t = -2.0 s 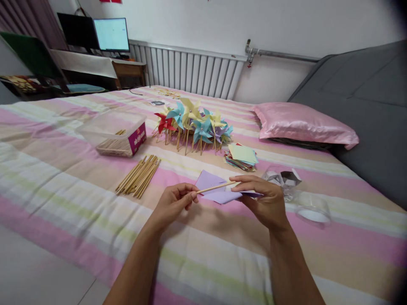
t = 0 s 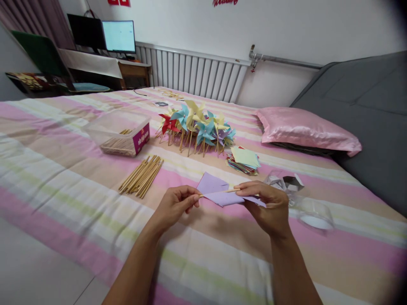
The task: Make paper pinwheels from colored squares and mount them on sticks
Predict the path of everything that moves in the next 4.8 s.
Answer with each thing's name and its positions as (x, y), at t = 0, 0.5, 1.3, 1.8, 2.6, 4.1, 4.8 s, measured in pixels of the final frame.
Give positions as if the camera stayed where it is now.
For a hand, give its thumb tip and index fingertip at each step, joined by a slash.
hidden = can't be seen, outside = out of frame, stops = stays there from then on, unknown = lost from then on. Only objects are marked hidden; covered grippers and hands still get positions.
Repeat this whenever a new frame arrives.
purple paper pinwheel: (239, 197) (239, 198) (234, 197) (222, 172) (221, 171) (220, 171) (226, 177)
thin wooden stick: (220, 192) (219, 194) (202, 198) (210, 187) (211, 187) (211, 187) (213, 195)
left hand: (201, 196)/(202, 198) (200, 197)/(202, 199) (201, 198)/(202, 202) (207, 197)/(206, 203) (212, 197)/(208, 202) (211, 197)/(208, 203) (214, 204)/(211, 208)
right hand: (237, 197)/(239, 195) (237, 196)/(242, 196) (234, 196)/(243, 195) (251, 178)/(256, 167) (232, 184)/(232, 189) (233, 183)/(232, 190) (243, 177)/(241, 186)

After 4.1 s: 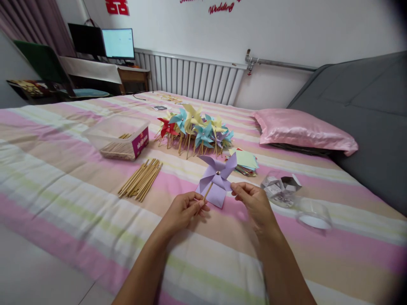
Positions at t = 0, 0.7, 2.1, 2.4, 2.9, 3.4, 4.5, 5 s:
purple paper pinwheel: (218, 173) (224, 179) (232, 182) (234, 184) (246, 187) (240, 190) (238, 187) (223, 175)
thin wooden stick: (209, 189) (211, 197) (217, 197) (219, 198) (224, 195) (223, 194) (218, 197) (212, 191)
left hand: (209, 199)/(207, 205) (212, 206)/(209, 210) (214, 209)/(210, 212) (216, 211)/(212, 215) (210, 206)/(212, 209) (209, 204)/(211, 206) (210, 207)/(213, 212) (208, 201)/(210, 204)
right hand: (230, 184)/(230, 192) (240, 179)/(239, 187) (230, 184)/(231, 185) (229, 185)/(229, 184) (233, 188)/(232, 183) (235, 188)/(236, 174) (232, 187)/(231, 187) (226, 189)/(225, 187)

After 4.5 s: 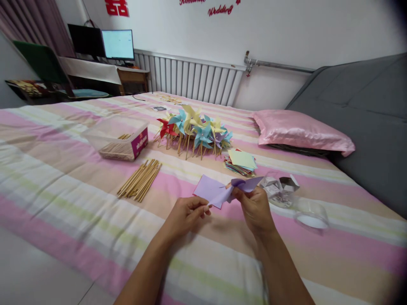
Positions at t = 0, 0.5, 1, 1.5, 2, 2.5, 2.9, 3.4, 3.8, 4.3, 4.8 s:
purple paper pinwheel: (237, 187) (222, 175) (218, 172) (211, 168) (211, 168) (212, 166) (214, 169) (224, 176) (226, 172) (167, 151) hidden
thin wooden stick: (216, 197) (211, 191) (209, 189) (205, 184) (206, 184) (206, 179) (210, 182) (213, 190) (214, 190) (166, 176) hidden
left hand: (208, 207)/(212, 212) (206, 201)/(209, 204) (205, 200)/(207, 203) (206, 197)/(205, 201) (207, 197)/(205, 200) (207, 199)/(202, 200) (209, 201)/(201, 203) (210, 202)/(204, 204) (209, 204)/(211, 204) (173, 189)/(174, 187) unknown
right hand: (231, 188)/(229, 188) (224, 189)/(223, 187) (230, 185)/(227, 186) (230, 182)/(228, 177) (233, 180)/(229, 182) (204, 201)/(202, 198) (204, 198)/(204, 196) (205, 198)/(207, 201) (210, 192)/(211, 192) (206, 205)/(208, 196) (230, 205)/(229, 203)

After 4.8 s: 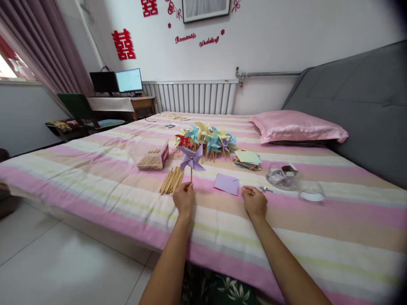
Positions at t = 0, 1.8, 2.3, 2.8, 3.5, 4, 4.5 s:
right hand: (244, 189)/(243, 189) (241, 188)/(240, 190) (242, 188)/(240, 190) (243, 188)/(241, 189) (226, 188)/(227, 178) (230, 190)/(230, 182) (231, 189)/(230, 184)

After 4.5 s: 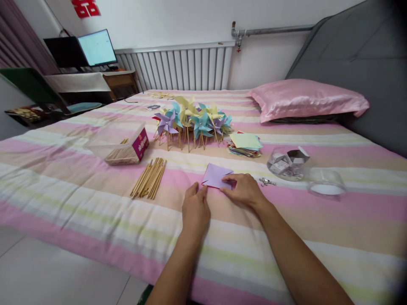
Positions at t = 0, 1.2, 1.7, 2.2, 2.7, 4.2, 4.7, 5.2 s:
purple paper square with slits: (218, 177) (219, 174) (252, 147) (207, 188) (206, 183) (210, 186) (213, 195) (213, 200)
left hand: (204, 195)/(207, 186) (214, 195)/(214, 181) (211, 190)/(209, 181) (184, 176)/(202, 179) (201, 185)/(200, 184) (205, 187)/(208, 184) (210, 192)/(214, 192) (210, 190)/(212, 194)
right hand: (222, 187)/(221, 180) (227, 180)/(224, 179) (259, 158)/(256, 154) (227, 188)/(223, 191) (235, 171)/(236, 166) (225, 190)/(219, 187) (230, 201)/(225, 203) (229, 209)/(226, 207)

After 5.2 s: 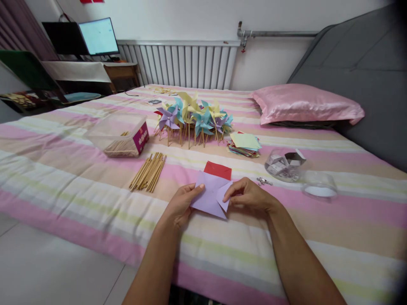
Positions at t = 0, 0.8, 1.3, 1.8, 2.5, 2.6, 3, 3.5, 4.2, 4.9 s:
purple paper square with slits: (211, 195) (212, 190) (212, 194) (213, 196) (212, 192) (212, 192) (204, 184) (200, 182) (202, 179) (205, 179)
left hand: (209, 185)/(211, 189) (212, 187)/(214, 187) (216, 191)/(215, 189) (217, 193)/(215, 190) (216, 189)/(213, 184) (215, 189)/(213, 183) (205, 182)/(202, 177) (199, 179)/(198, 176) (205, 178)/(201, 178) (210, 181)/(207, 183)
right hand: (226, 204)/(223, 203) (218, 188)/(224, 192) (216, 191)/(224, 194) (214, 192)/(224, 194) (221, 179)/(224, 175) (221, 179)/(224, 174) (232, 173)/(233, 172) (209, 198)/(204, 192) (211, 184)/(213, 188) (212, 182)/(215, 187)

